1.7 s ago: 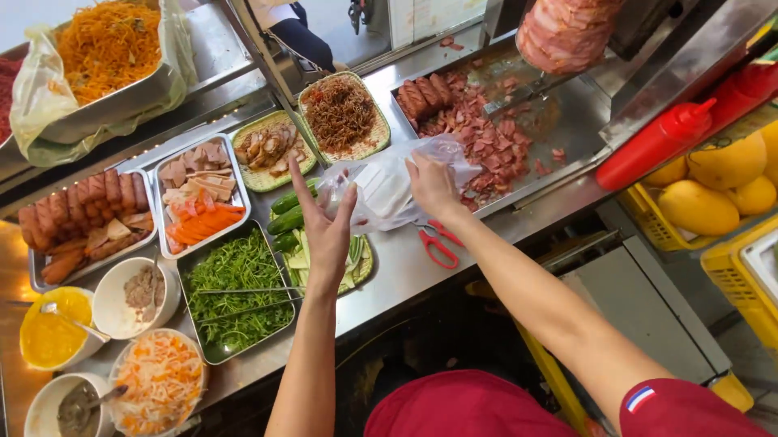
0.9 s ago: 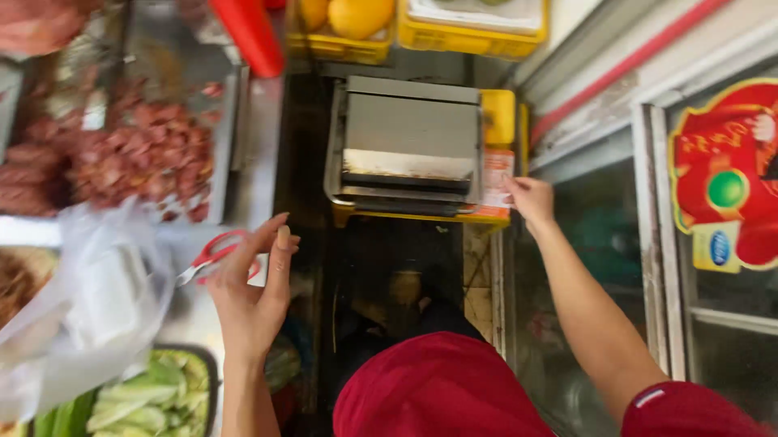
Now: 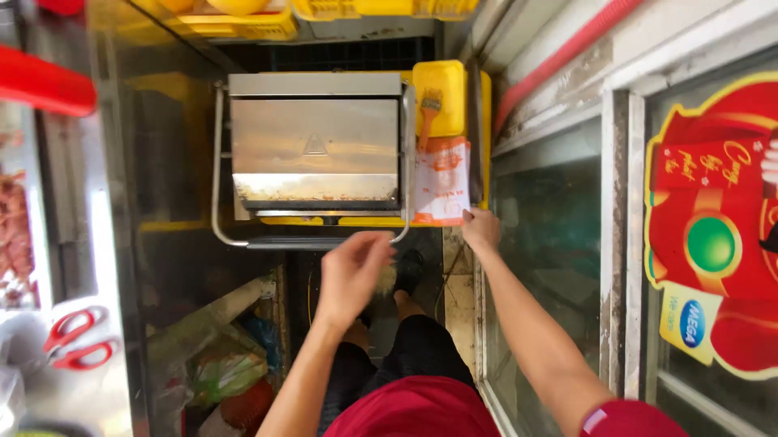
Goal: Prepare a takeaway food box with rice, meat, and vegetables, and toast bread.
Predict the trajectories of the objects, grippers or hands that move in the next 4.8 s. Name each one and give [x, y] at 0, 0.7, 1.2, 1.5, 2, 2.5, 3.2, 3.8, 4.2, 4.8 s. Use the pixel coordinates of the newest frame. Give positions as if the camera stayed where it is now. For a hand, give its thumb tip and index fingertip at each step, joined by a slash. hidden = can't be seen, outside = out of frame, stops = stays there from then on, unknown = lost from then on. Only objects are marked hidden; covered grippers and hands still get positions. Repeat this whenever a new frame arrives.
orange and white paper sandwich bag: [442, 182] [241, 391] outside outside [223, 399] [318, 243] [317, 244] [322, 238] [327, 235] [328, 235]
metal tongs: outside outside outside outside [44, 434] [369, 259] [406, 223] [404, 234] [402, 234] [410, 238]
left hand: [385, 244]/[387, 236] [197, 390]/[216, 366] outside outside [214, 420]/[212, 411] [315, 255]/[303, 235] [306, 248]/[307, 236] [315, 243]/[307, 236] [322, 243]/[305, 233] [328, 246]/[304, 232]
right hand: [465, 213]/[467, 214] [220, 370]/[220, 354] outside outside [136, 404]/[136, 373] [396, 285]/[391, 280] [413, 248]/[404, 229] [412, 252]/[404, 238] [409, 255]/[404, 237] [416, 259]/[412, 238]

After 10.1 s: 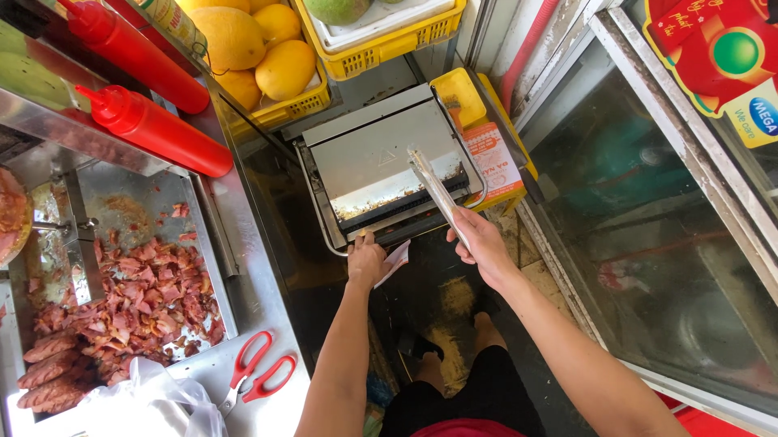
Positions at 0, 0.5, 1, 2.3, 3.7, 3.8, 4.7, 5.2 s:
orange and white paper sandwich bag: [396, 259] [396, 259] [397, 258] [399, 258] [331, 156] [331, 157] [333, 158] [370, 229]
metal tongs: [439, 195] [437, 194] [439, 196] [443, 201] [408, 215] [410, 216] [419, 260] [509, 283]
steel sandwich press lid: [389, 164] [389, 164] [389, 164] [389, 164] [362, 96] [363, 97] [367, 104] [376, 157]
toasted bread roll: hidden hidden hidden hidden [354, 174] [354, 174] [371, 207] [451, 234]
left hand: [388, 267]/[382, 263] [396, 264]/[386, 259] [389, 266]/[385, 262] [391, 266]/[385, 262] [317, 164]/[308, 158] [317, 163]/[308, 157] [319, 166]/[306, 157] [359, 243]/[341, 251]
right hand: [456, 216]/[445, 211] [454, 213]/[442, 209] [455, 215]/[444, 210] [459, 219]/[449, 216] [411, 226]/[418, 222] [415, 228]/[423, 224] [431, 278]/[428, 269] [529, 306]/[524, 293]

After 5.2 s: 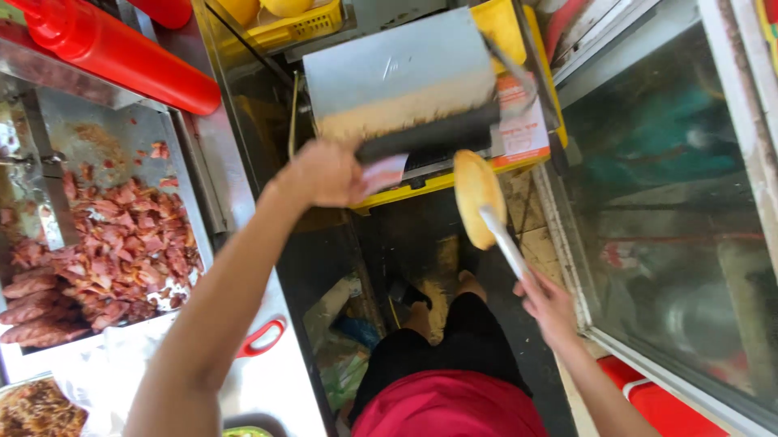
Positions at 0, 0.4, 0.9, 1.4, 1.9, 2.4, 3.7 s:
orange and white paper sandwich bag: [383, 174] [414, 223] [311, 227] [198, 352] outside [131, 426] outside
metal tongs: [511, 252] [589, 242] [460, 263] [359, 289] [232, 290] [127, 333] hidden
steel sandwich press lid: [401, 87] [424, 114] [416, 165] stops
toasted bread roll: [479, 199] [572, 183] [364, 279] [254, 432] outside outside hidden
clear plastic bag with white foam box: [103, 370] [103, 370] [103, 370] [103, 370] [103, 370] [103, 370] outside
left hand: [368, 187]/[346, 192] [404, 235]/[398, 230] [298, 235]/[295, 219] [284, 383]/[248, 389] outside/[116, 427] [141, 434]/[148, 412] outside
right hand: [526, 279]/[522, 264] [608, 272]/[604, 254] [511, 276]/[485, 259] [383, 297]/[365, 276] [270, 288]/[254, 280] [138, 353]/[159, 337] [181, 422]/outside

